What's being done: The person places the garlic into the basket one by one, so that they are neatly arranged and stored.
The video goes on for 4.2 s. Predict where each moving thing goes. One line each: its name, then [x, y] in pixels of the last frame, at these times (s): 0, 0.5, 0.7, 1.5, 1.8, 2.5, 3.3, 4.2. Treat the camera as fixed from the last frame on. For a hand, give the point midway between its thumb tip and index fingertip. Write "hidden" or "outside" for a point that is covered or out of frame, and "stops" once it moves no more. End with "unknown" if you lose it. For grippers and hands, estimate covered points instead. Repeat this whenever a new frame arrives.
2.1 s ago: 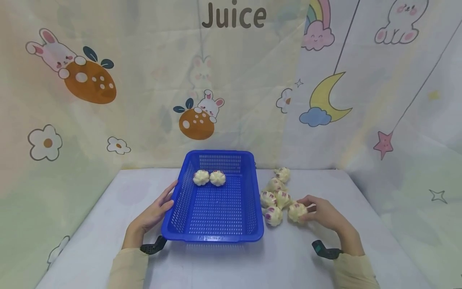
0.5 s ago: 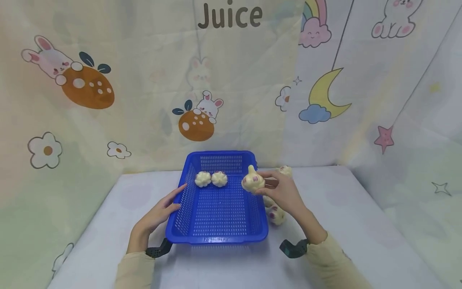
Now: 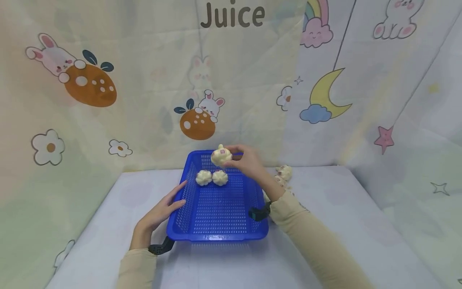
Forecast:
white garlic bulb with purple marks: [221, 157] [210, 169] [206, 178] [208, 193] [209, 193] [207, 193] [201, 194] [201, 194]
right hand: [225, 157] [213, 169] [211, 179] [212, 194] [212, 194] [210, 193] [207, 185] [207, 175]

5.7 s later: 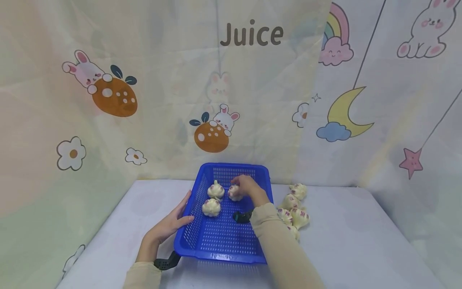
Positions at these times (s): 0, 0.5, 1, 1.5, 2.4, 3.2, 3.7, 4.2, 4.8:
white garlic bulb with purple marks: [294, 233] [294, 233] [294, 233] [294, 233] [294, 233] [290, 234] [289, 237] stops
right hand: [234, 190] [232, 190] [231, 189] [238, 167] [304, 206] [296, 229] [294, 234] [294, 238] [289, 239]

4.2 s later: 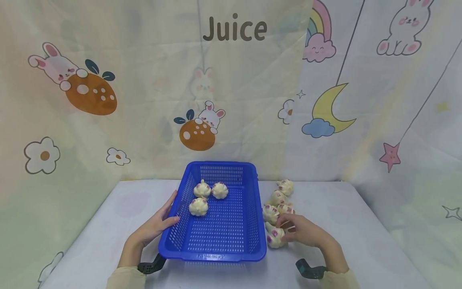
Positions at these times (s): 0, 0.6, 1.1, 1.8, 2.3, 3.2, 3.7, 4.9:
white garlic bulb with purple marks: [275, 237] [274, 237] [276, 237] [281, 220] [276, 208] [253, 199] [232, 184] [218, 202]
right hand: [281, 235] [276, 236] [278, 233] [288, 218] [284, 206] [259, 198] [237, 182] [221, 200]

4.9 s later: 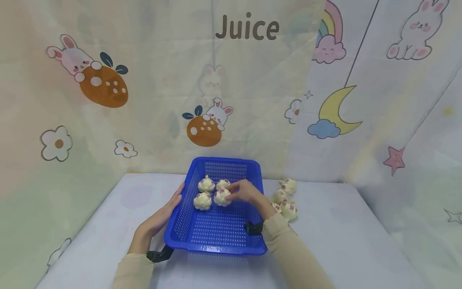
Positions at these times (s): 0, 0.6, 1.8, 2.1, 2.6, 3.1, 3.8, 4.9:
right hand: [227, 195] [228, 202] [229, 201] [229, 202] [233, 181] [229, 183] [227, 182] [231, 175]

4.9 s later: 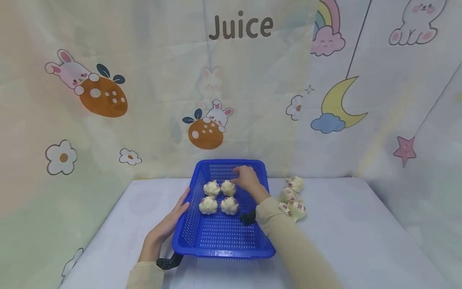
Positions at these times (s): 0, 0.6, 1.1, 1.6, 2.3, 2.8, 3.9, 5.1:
white garlic bulb with purple marks: [297, 210] [297, 210] [297, 210] [298, 213] [299, 218] [301, 224] [300, 225] [291, 208]
right hand: [234, 176] [289, 174] [304, 200] [308, 210] [314, 215] [304, 218] [301, 224] [296, 207]

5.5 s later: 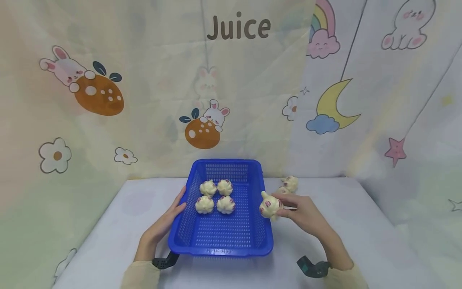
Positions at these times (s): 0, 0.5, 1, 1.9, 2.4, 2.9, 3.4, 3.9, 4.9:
white garlic bulb with purple marks: [271, 206] [249, 211] [232, 216] [211, 213] [205, 218] [206, 220] [204, 225] [204, 221] [199, 226]
right hand: [276, 205] [253, 210] [237, 214] [216, 213] [210, 218] [210, 220] [210, 227] [212, 224] [216, 216]

